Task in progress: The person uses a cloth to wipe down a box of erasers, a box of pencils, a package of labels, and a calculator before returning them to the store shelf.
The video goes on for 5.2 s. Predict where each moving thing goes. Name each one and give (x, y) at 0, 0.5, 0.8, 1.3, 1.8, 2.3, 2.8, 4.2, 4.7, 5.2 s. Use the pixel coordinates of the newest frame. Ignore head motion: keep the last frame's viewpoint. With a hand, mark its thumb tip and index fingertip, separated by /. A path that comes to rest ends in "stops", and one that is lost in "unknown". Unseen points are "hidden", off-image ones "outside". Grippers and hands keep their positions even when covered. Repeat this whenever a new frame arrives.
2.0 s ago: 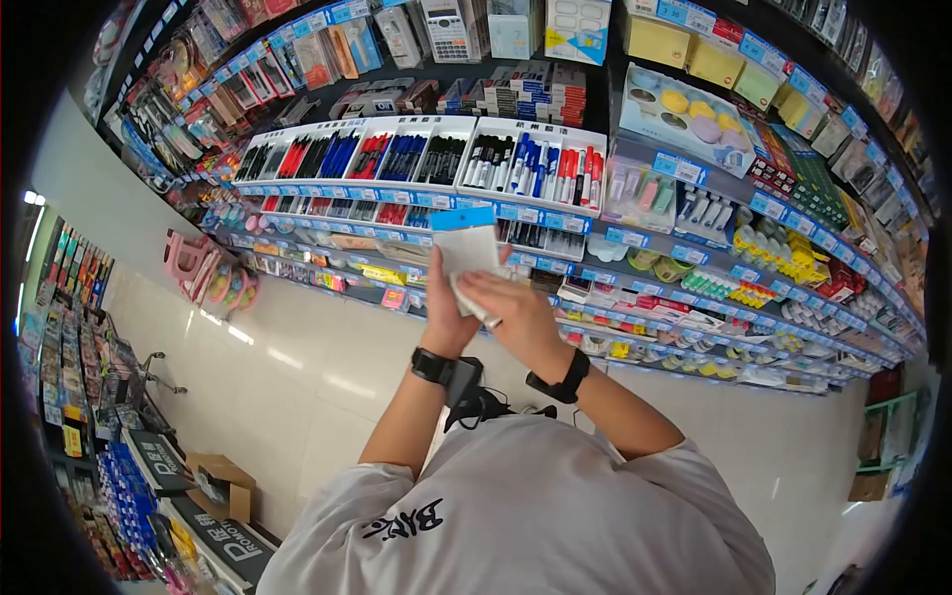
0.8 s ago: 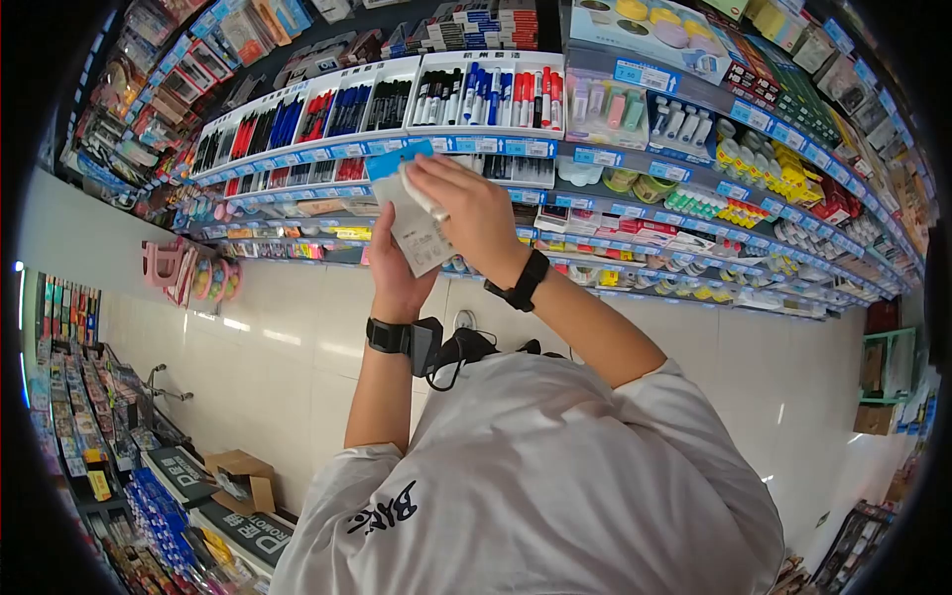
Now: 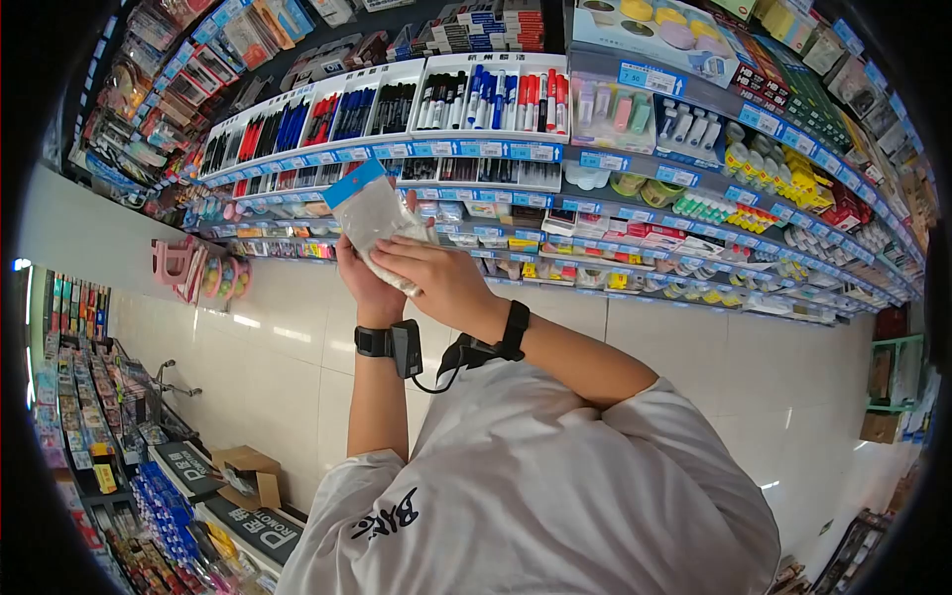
blue and white label package: (373, 217) (441, 184) (473, 159) (478, 20) outside outside outside outside stops
white cloth: (399, 265) (490, 225) (498, 169) (496, 26) outside outside outside outside outside outside
left hand: (336, 226)/(376, 183) (433, 172)/(438, 156) (455, 145)/(465, 141) (450, 0)/outside outside outside outside outside outside outside
right hand: (407, 277)/(373, 254) (477, 221)/(473, 194) (510, 184)/(495, 141) (495, 27)/outside outside outside outside outside outside outside

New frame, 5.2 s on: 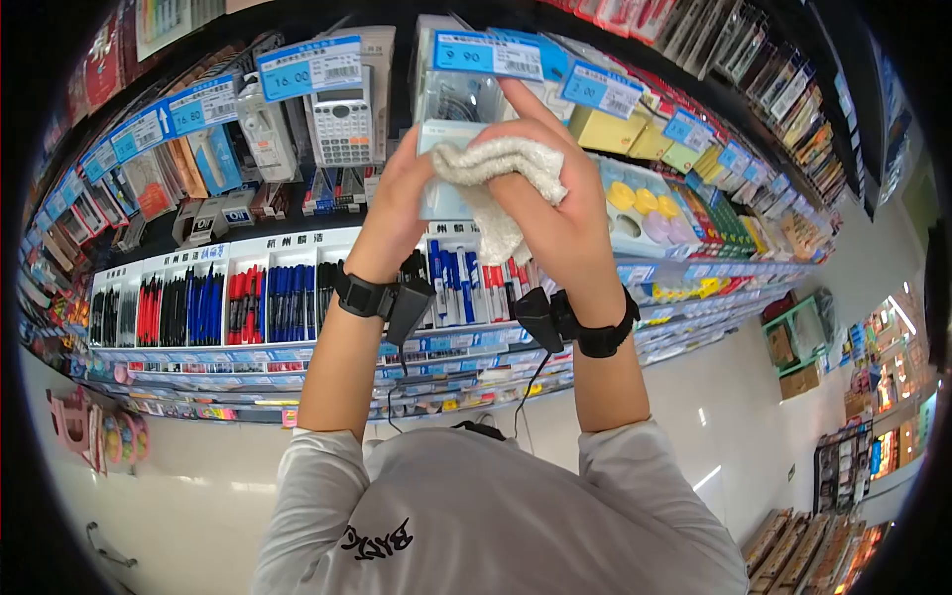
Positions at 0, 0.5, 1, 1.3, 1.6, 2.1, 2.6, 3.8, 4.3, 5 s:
white cloth: (498, 181) (561, 237) (614, 339) (657, 393) (674, 385) (641, 433) (648, 433) (628, 406) (624, 422) (615, 436)
light blue stationery box with clear top: (454, 149) (478, 255) (535, 339) (575, 396) (595, 411) (611, 392) (615, 391) (560, 418) (556, 416) (571, 392)
left hand: (439, 149)/(459, 120) (485, 304)/(489, 258) (547, 381)/(548, 337) (599, 422)/(598, 387) (611, 429)/(604, 405) (617, 394)/(635, 380) (623, 395)/(639, 381) (577, 406)/(558, 371) (569, 406)/(550, 374) (566, 402)/(586, 393)
right hand: (495, 176)/(478, 143) (563, 250)/(558, 212) (611, 348)/(613, 325) (652, 391)/(665, 373) (668, 394)/(681, 372) (633, 452)/(634, 444) (640, 455)/(638, 453) (625, 414)/(632, 394) (620, 439)/(623, 430) (610, 452)/(610, 441)

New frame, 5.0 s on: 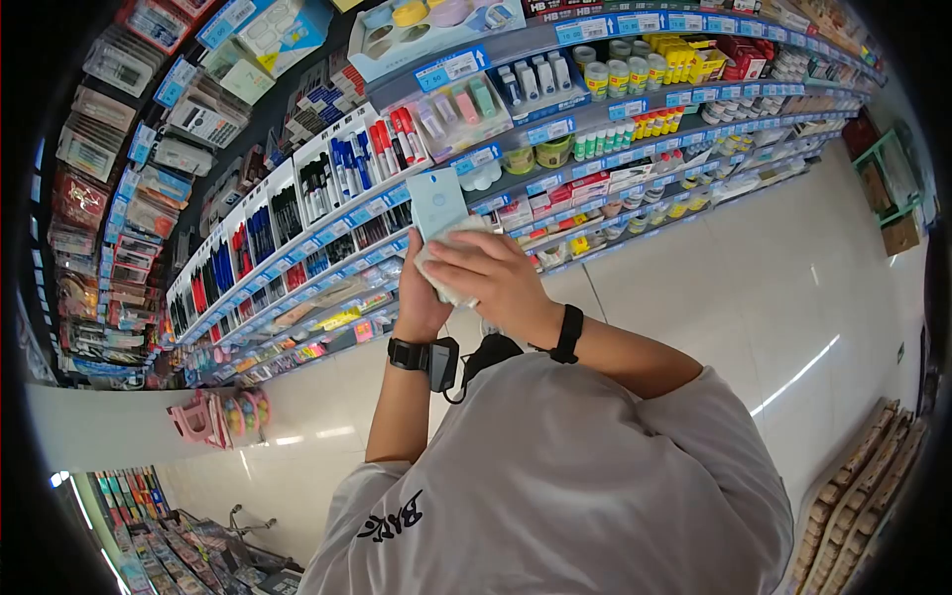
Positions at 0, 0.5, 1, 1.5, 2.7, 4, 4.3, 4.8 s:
white cloth: (454, 257) (455, 220) (457, 189) (462, 265) (431, 286) (277, 272) (277, 271) (307, 245)
light blue stationery box with clear top: (442, 220) (438, 231) (446, 243) (405, 244) (374, 264) (275, 304) (288, 296) (303, 276)
left hand: (408, 230)/(451, 217) (403, 233)/(442, 213) (406, 232)/(447, 213) (381, 244)/(417, 222) (354, 266)/(372, 250) (261, 314)/(291, 263) (282, 307)/(296, 257) (306, 297)/(309, 247)
right hand: (464, 282)/(432, 263) (454, 264)/(420, 249) (458, 221)/(417, 214) (473, 293)/(433, 286) (437, 294)/(415, 265) (287, 273)/(263, 267) (287, 274)/(261, 269) (318, 242)/(298, 249)

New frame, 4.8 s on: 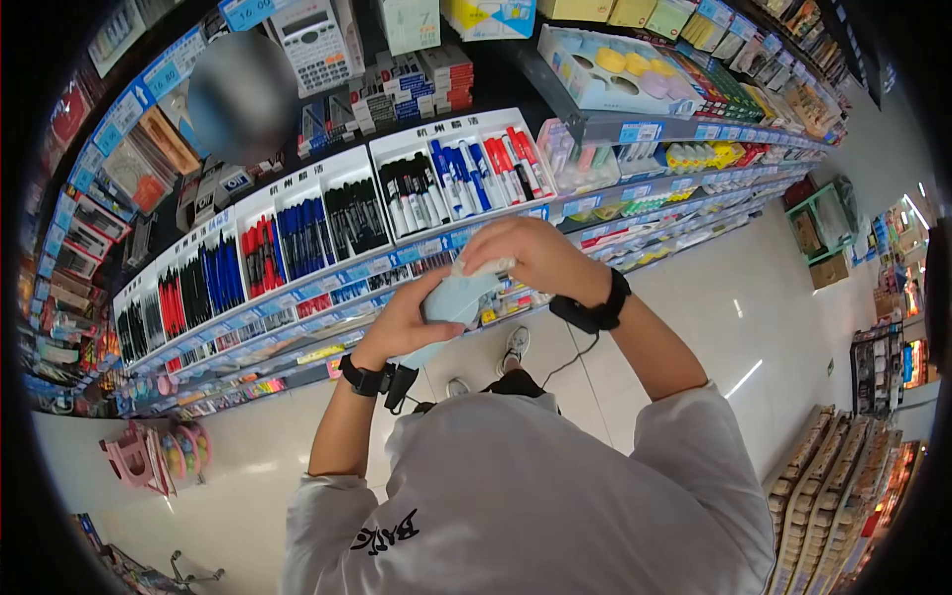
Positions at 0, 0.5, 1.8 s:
white cloth: (485, 266) (539, 175) (391, 49)
light blue stationery box with clear top: (451, 305) (445, 209) (354, 91)
left hand: (460, 333)/(460, 268) (415, 188)/(463, 175) (337, 87)/(338, 71)
right hand: (498, 265)/(471, 269) (548, 182)/(529, 146) (404, 49)/(368, 46)

